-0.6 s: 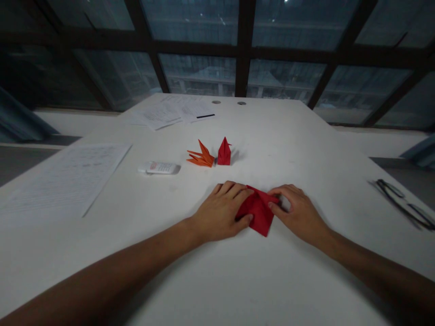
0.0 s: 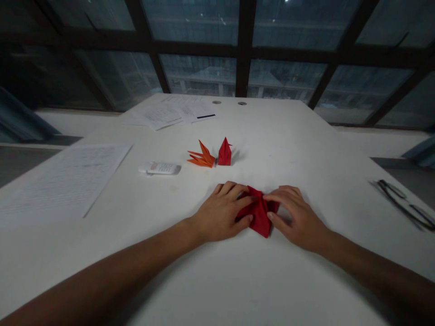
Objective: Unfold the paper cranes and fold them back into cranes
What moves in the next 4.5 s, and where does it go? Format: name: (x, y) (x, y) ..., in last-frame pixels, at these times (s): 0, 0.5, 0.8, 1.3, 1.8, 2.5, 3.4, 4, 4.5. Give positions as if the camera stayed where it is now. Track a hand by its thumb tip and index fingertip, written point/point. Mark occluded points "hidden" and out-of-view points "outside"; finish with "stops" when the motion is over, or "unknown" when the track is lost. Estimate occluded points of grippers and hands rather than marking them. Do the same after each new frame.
partly folded red origami paper: (258, 211) (255, 212) (255, 208) (258, 203) (257, 202) (251, 208) (252, 216) (254, 219) (255, 221)
left hand: (253, 219)/(257, 204) (254, 218)/(262, 196) (254, 218)/(259, 201) (232, 202)/(255, 190) (247, 200)/(252, 199) (245, 203)/(249, 185) (246, 209)/(253, 208) (245, 209)/(254, 207) (247, 214)/(258, 202)
right hand: (270, 213)/(262, 200) (263, 223)/(253, 212) (262, 237)/(255, 225) (265, 222)/(261, 216) (265, 222)/(261, 218) (261, 235)/(253, 228) (261, 237)/(252, 229) (262, 225)/(251, 211) (263, 224)/(252, 210)

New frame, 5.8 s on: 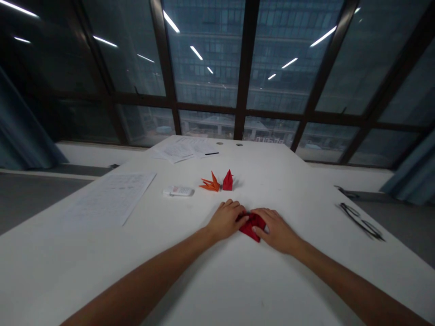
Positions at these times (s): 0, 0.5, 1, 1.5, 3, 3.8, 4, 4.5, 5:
partly folded red origami paper: (251, 225) (249, 223) (251, 225) (254, 230) (242, 226) (240, 225) (241, 227) (240, 225) (246, 231)
left hand: (248, 218)/(245, 217) (241, 210)/(248, 204) (248, 213)/(245, 218) (252, 231)/(249, 219) (245, 210)/(242, 206) (244, 203)/(241, 197) (242, 209)/(237, 199) (232, 203)/(230, 196) (242, 212)/(238, 203)
right hand: (256, 227)/(251, 213) (258, 227)/(253, 211) (262, 223)/(258, 222) (263, 216)/(262, 219) (259, 238)/(246, 222) (257, 239)/(244, 224) (259, 242)/(243, 228) (258, 243)/(243, 233) (256, 225)/(249, 218)

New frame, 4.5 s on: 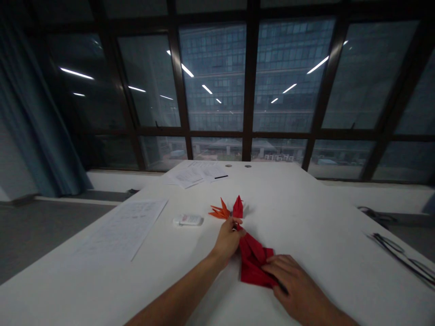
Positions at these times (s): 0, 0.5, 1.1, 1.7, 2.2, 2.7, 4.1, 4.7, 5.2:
partly folded red origami paper: (255, 261) (263, 270) (259, 265) (260, 268) (259, 268) (260, 268) (259, 262) (260, 258) (266, 263)
left hand: (244, 232)/(242, 225) (256, 245)/(251, 233) (254, 244)/(254, 235) (254, 243)/(250, 235) (255, 238)/(251, 229) (257, 254)/(256, 226) (258, 241)/(253, 226) (258, 235)/(251, 227) (269, 245)/(259, 232)
right hand: (278, 287)/(259, 272) (274, 263)/(265, 253) (270, 280)/(262, 266) (277, 280)/(261, 268) (268, 296)/(258, 275) (277, 269)/(265, 260) (276, 261)/(275, 246) (277, 260)/(275, 252) (274, 270)/(278, 270)

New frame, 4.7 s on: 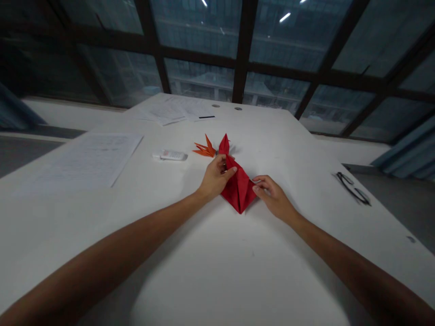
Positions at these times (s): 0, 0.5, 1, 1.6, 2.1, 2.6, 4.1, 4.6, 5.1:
partly folded red origami paper: (239, 187) (243, 190) (248, 178) (249, 181) (240, 194) (245, 196) (249, 194) (246, 194) (241, 200)
left hand: (239, 169)/(233, 162) (249, 176)/(240, 166) (249, 177)/(245, 169) (221, 158)/(218, 153) (240, 185)/(243, 179) (236, 192)/(249, 186) (247, 201)/(241, 195) (244, 197)/(249, 182) (241, 185)/(246, 183)
right hand: (253, 187)/(252, 183) (249, 194)/(253, 195) (252, 189)/(259, 178) (264, 189)/(257, 190) (242, 218)/(234, 199) (260, 185)/(258, 181) (260, 187)/(255, 180) (253, 198)/(250, 181) (250, 197)/(248, 194)

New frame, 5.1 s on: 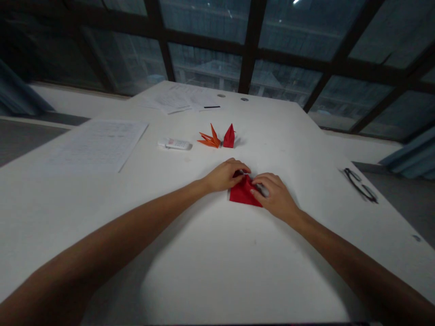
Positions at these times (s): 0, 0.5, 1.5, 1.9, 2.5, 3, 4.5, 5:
partly folded red origami paper: (245, 191) (242, 191) (244, 184) (246, 185) (246, 179) (246, 182) (247, 187) (247, 187)
left hand: (244, 177)/(250, 175) (245, 181)/(248, 179) (232, 180)/(244, 179) (238, 186)/(244, 184) (243, 180)/(245, 166) (242, 181)/(246, 167) (242, 184)/(246, 182) (238, 183)/(247, 184)
right hand: (253, 189)/(252, 185) (247, 198)/(242, 189) (250, 202)/(242, 201) (248, 203)/(241, 188) (248, 198)/(244, 199) (248, 197)/(241, 185) (251, 191)/(244, 189) (255, 186)/(250, 189)

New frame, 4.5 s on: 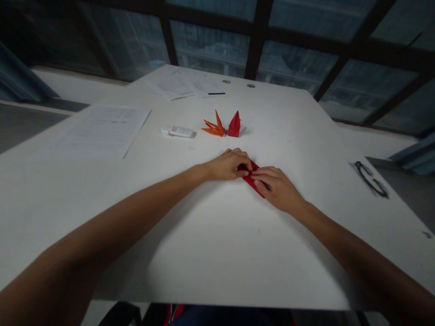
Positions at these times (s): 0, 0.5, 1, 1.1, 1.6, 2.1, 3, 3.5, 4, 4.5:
partly folded red origami paper: (252, 177) (252, 178) (254, 176) (254, 175) (258, 176) (258, 175) (260, 174) (262, 175) (258, 168) (255, 170)
left hand: (247, 174)/(251, 173) (243, 173)/(252, 174) (251, 173)/(252, 170) (249, 168)/(255, 162) (248, 173)/(255, 168) (252, 186)/(254, 169) (252, 189)/(256, 170) (264, 183)/(261, 166) (250, 160)/(251, 158) (252, 155)/(249, 161)
right hand: (256, 181)/(249, 180) (261, 177)/(255, 179) (261, 176)/(259, 168) (261, 176)/(260, 168) (270, 175)/(262, 162) (268, 174)/(260, 164) (269, 172)/(264, 167) (272, 164)/(270, 165) (264, 172)/(269, 161) (267, 173)/(266, 164)

